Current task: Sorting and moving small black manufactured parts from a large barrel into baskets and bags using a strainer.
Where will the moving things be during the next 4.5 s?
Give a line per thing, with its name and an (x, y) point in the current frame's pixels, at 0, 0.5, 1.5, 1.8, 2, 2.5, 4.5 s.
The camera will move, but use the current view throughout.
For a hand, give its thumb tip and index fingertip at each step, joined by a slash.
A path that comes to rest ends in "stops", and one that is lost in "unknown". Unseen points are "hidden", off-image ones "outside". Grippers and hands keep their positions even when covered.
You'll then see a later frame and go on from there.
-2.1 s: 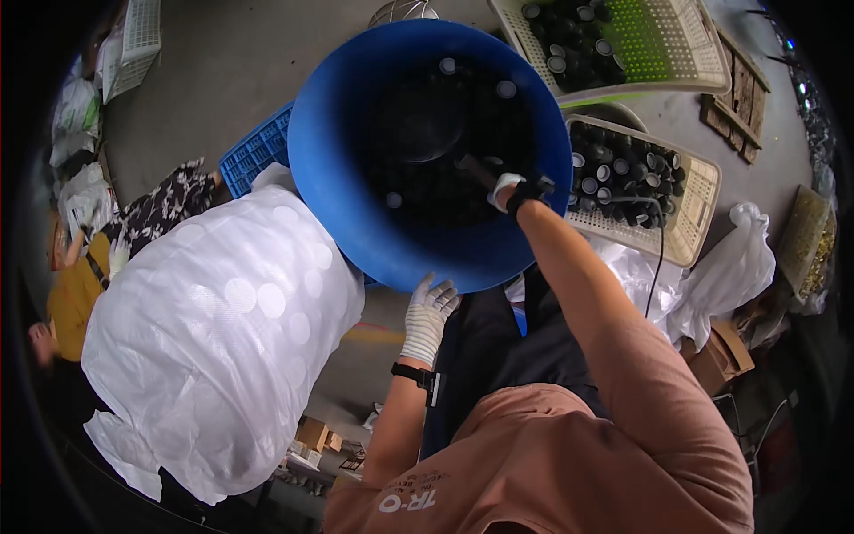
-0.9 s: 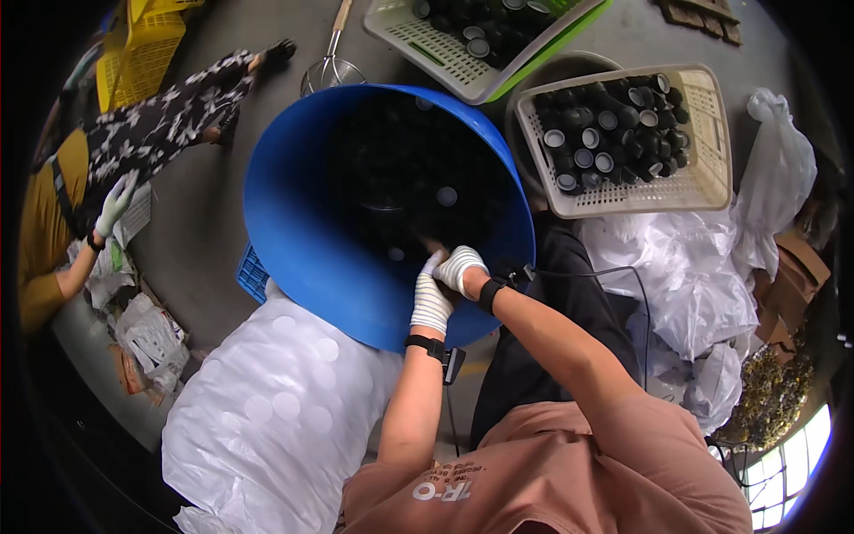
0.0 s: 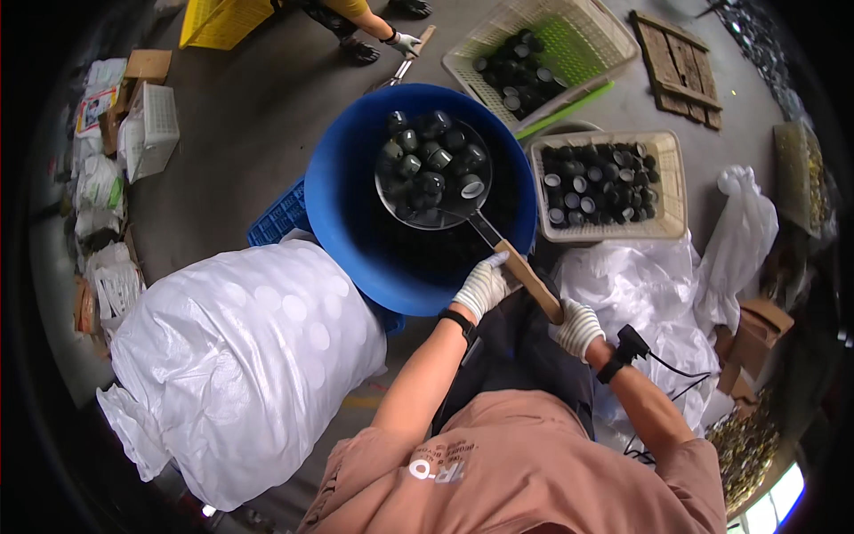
wire strainer with wooden handle: (446, 184) (460, 184) (508, 78) (486, 142) (474, 181) (454, 155) (414, 258)
left hand: (505, 255)/(513, 254) (528, 271)/(529, 267) (459, 319)/(461, 308) (451, 338)/(456, 328) (438, 359)/(441, 349) (440, 390)/(444, 381) (444, 386)/(448, 379)
right hand: (549, 320)/(555, 309) (570, 354)/(576, 341) (593, 237)/(598, 240) (632, 292)/(640, 276) (619, 272)/(622, 255) (531, 161)/(524, 151) (546, 288)/(524, 263)

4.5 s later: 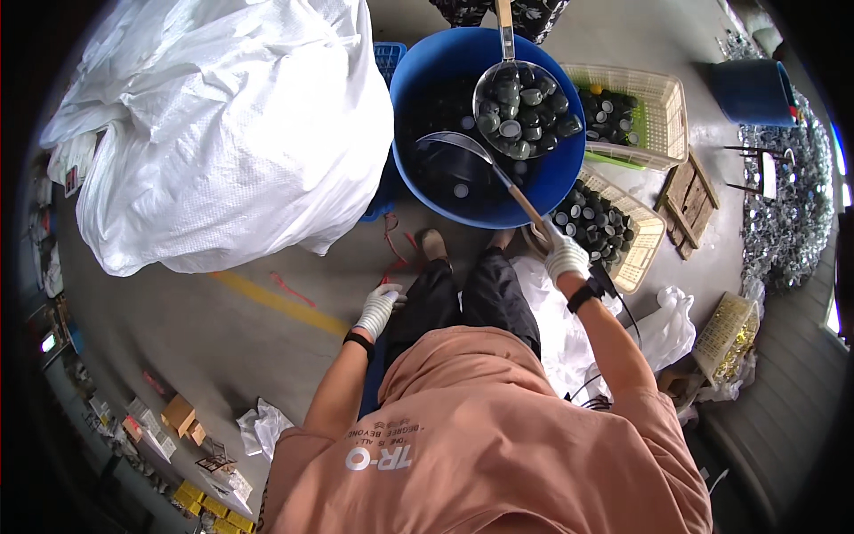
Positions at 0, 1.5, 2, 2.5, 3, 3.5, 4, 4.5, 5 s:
wire strainer with wooden handle: (464, 159) (459, 116) (511, 118) (566, 150) (651, 136) (664, 137) (637, 252) (627, 278) (603, 279)
scoopful of small black caps: hidden hidden (509, 105) (567, 128) (659, 120) hidden hidden hidden hidden
left hand: (396, 291)/(401, 287) (379, 322)/(384, 321) (379, 303)/(382, 301) (388, 281)/(393, 277) (413, 279)/(413, 276) (418, 289)/(413, 286) (473, 261)/(470, 254) (505, 244)/(501, 244) (490, 249)/(487, 249)
right hand: (552, 249)/(547, 220) (473, 180)/(477, 172) (523, 211)/(529, 195) (571, 285)/(575, 262) (634, 256)/(627, 242) (642, 208)/(638, 218) (592, 352)/(599, 336) (571, 347)/(578, 339) (557, 342)/(561, 334)

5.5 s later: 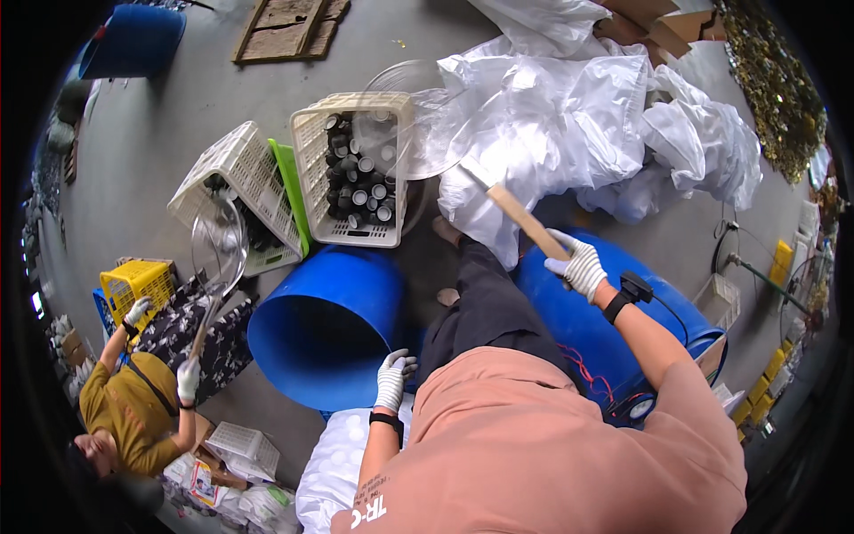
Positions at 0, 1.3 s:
left hand: (401, 358)/(406, 351) outside
right hand: (549, 262)/(549, 235) (323, 533)/(307, 525)

